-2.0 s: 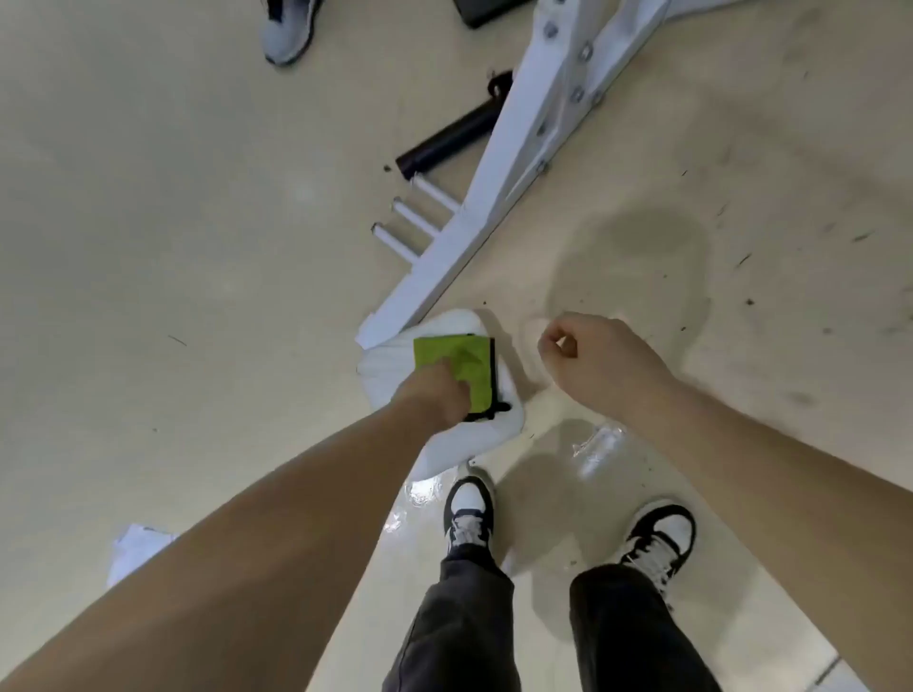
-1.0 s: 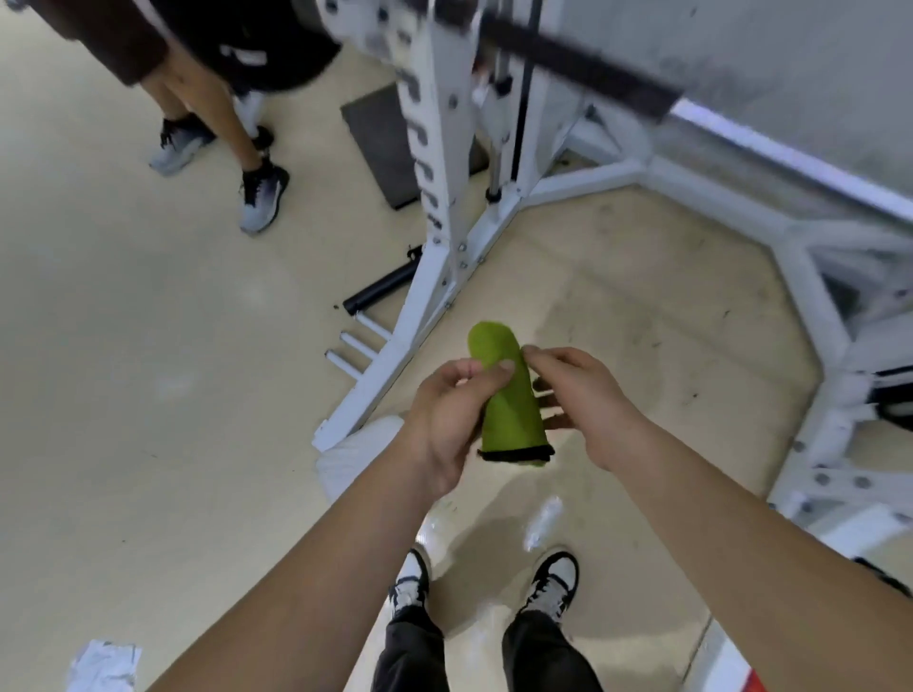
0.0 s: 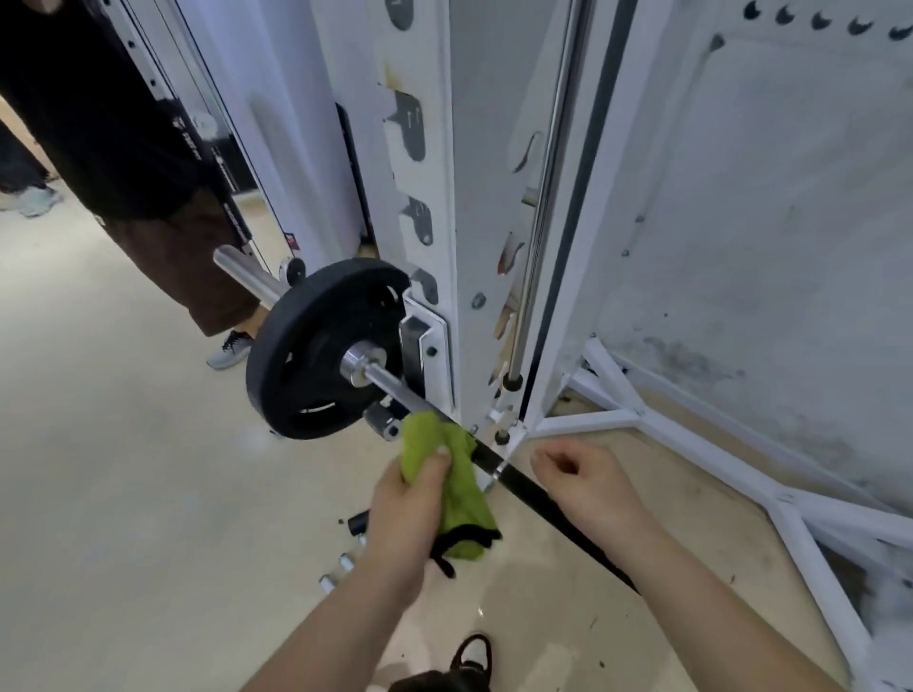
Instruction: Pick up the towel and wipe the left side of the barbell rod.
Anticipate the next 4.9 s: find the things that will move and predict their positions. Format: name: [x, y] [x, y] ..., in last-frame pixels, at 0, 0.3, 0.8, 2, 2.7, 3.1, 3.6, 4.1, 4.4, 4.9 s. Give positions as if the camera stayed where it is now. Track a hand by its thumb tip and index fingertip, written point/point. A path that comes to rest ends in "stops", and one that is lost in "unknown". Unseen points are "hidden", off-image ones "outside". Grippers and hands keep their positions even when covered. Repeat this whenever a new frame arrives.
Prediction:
green towel with black trim: [448, 488] [461, 399] [484, 439] [452, 410] [421, 405] [404, 385] [410, 402] [424, 469] [462, 419] [563, 507]
left hand: [443, 448]/[444, 450] [458, 439]/[450, 396] [460, 473]/[479, 435] [416, 448]/[434, 409] [395, 422]/[402, 391] [390, 426]/[393, 404] [377, 411]/[389, 397] [401, 457]/[405, 441] [451, 452]/[455, 424] [528, 499]/[538, 493]
right hand: [538, 457]/[535, 477] [501, 442]/[504, 452] [489, 468]/[498, 476] [491, 469]/[496, 470] [464, 457]/[476, 445] [469, 444]/[478, 450] [470, 443]/[476, 451] [480, 447]/[483, 461] [556, 482]/[543, 488] [642, 574]/[648, 548]

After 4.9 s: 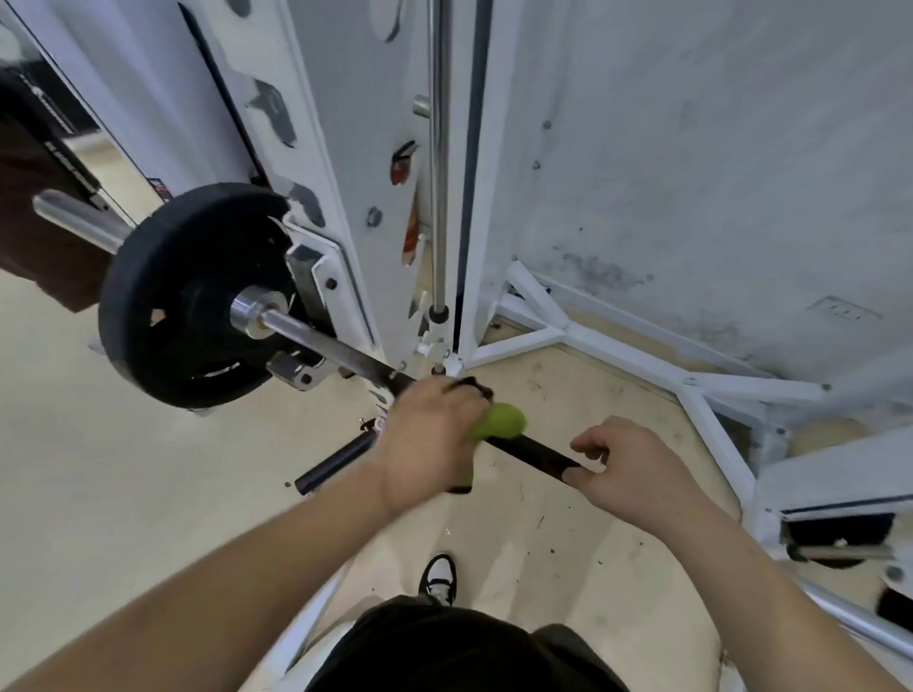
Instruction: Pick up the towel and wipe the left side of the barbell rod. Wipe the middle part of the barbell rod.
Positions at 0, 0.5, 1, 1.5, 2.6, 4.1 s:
green towel with black trim: [491, 421] [529, 411] [558, 431] [544, 437] [429, 410] [642, 491]
left hand: [455, 421]/[465, 413] [528, 407]/[505, 407] [564, 439]/[544, 441] [521, 445]/[522, 432] [451, 443]/[463, 412] [642, 499]/[633, 484]
right hand: [569, 467]/[573, 443] [652, 513]/[655, 512] [655, 511]/[658, 513] [631, 478]/[620, 460] [498, 436]/[496, 433] [823, 605]/[810, 594]

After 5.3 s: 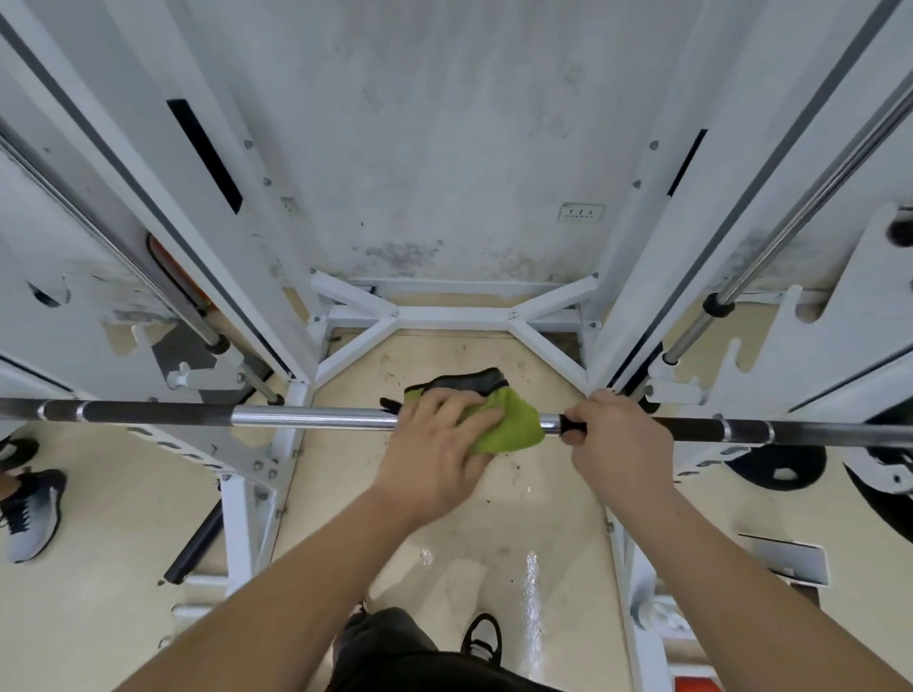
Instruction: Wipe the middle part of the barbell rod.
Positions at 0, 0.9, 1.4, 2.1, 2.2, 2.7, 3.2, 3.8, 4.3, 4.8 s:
green towel with black trim: [499, 414] [518, 430] [285, 396] [477, 469] [421, 440] [255, 414] [263, 416] [420, 451] [282, 421] [319, 418]
left hand: [489, 448]/[493, 415] [477, 461]/[505, 407] [278, 412]/[280, 395] [441, 446]/[453, 435] [395, 425]/[402, 410] [215, 426]/[200, 399] [214, 439]/[201, 427] [397, 439]/[410, 435] [253, 382]/[248, 355] [305, 446]/[306, 386]
right hand: [573, 429]/[568, 422] [575, 429]/[559, 422] [473, 408]/[460, 397] [563, 406]/[544, 386] [511, 407]/[496, 388] [389, 422]/[394, 396] [452, 423]/[450, 396] [473, 440]/[462, 379] [369, 410]/[366, 381] [441, 414]/[444, 389]

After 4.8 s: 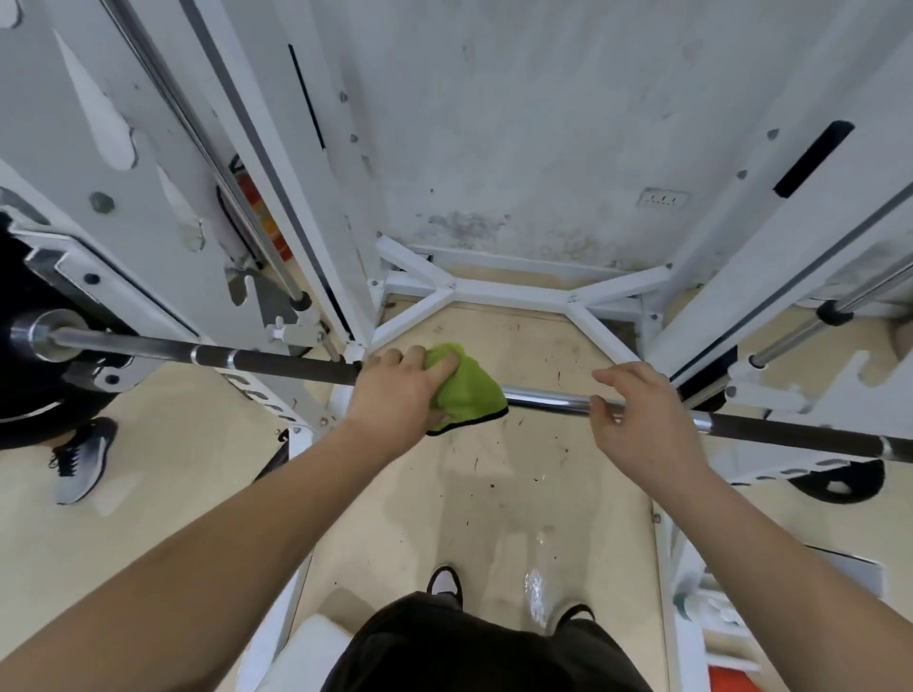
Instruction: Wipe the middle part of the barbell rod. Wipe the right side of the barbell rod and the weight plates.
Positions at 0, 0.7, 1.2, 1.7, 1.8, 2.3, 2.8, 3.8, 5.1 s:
green towel with black trim: [462, 390] [738, 426] [818, 432] [819, 431] [792, 425] [821, 429] [842, 556] [911, 493] outside
left hand: [448, 416]/[449, 356] [716, 441]/[711, 392] [801, 456]/[797, 413] [786, 442]/[803, 422] [762, 443]/[778, 432] [780, 447]/[798, 424] [825, 535]/[814, 526] [900, 468]/[906, 466] outside
right hand: [598, 400]/[598, 375] [842, 453]/[831, 429] [876, 440]/[858, 437] outside/[893, 435] outside/[912, 452] outside/[908, 452] outside/[912, 450] outside/[912, 453] outside

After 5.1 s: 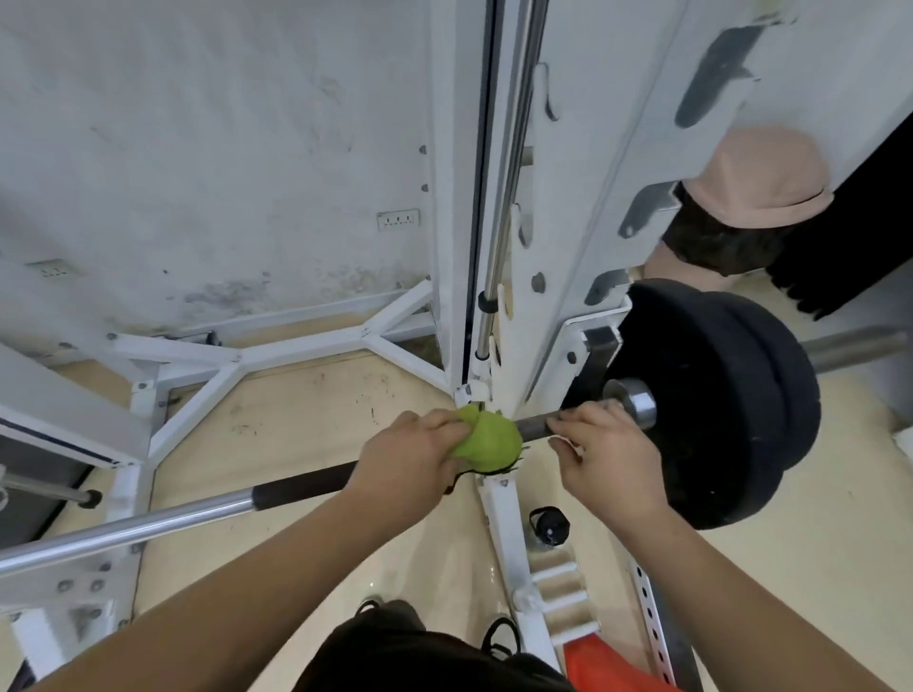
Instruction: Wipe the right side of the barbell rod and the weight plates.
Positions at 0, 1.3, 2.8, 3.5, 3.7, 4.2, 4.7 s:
green towel with black trim: [485, 439] [573, 431] [630, 393] [559, 415] [548, 421] [572, 419] [593, 405]
left hand: [463, 451]/[465, 431] [554, 436]/[544, 431] [615, 430]/[597, 417] [557, 458]/[543, 446] [530, 462]/[523, 452] [564, 445]/[570, 423] [592, 433]/[599, 407]
right hand: [561, 445]/[551, 429] [716, 368]/[732, 338] [712, 368]/[728, 335] [629, 435]/[621, 407] [604, 474]/[623, 473] [596, 471]/[606, 459] [614, 463]/[612, 456]

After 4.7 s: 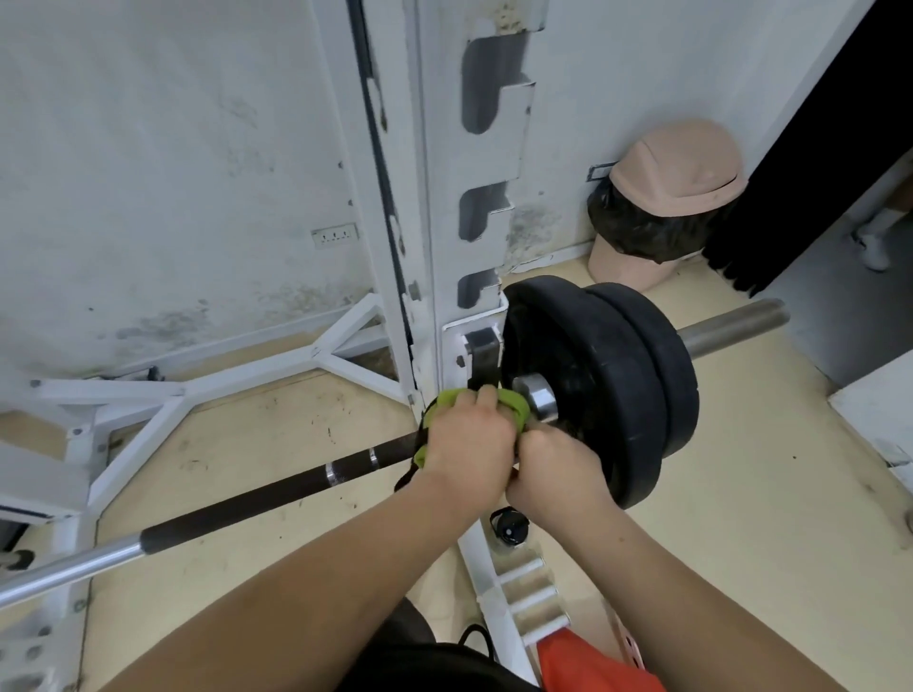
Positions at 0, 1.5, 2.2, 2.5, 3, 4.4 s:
green towel with black trim: [492, 407] [452, 440] [462, 417] [453, 418] [418, 425] [422, 437]
left hand: [491, 434]/[500, 408] [428, 484]/[429, 473] [419, 439]/[434, 420] [416, 427]/[413, 426] [412, 414]/[389, 430] [393, 473]/[402, 455]
right hand: [515, 461]/[515, 455] [480, 459]/[508, 458] [490, 454]/[508, 448] [485, 441]/[506, 446] [483, 434]/[503, 440] [483, 403]/[496, 408]

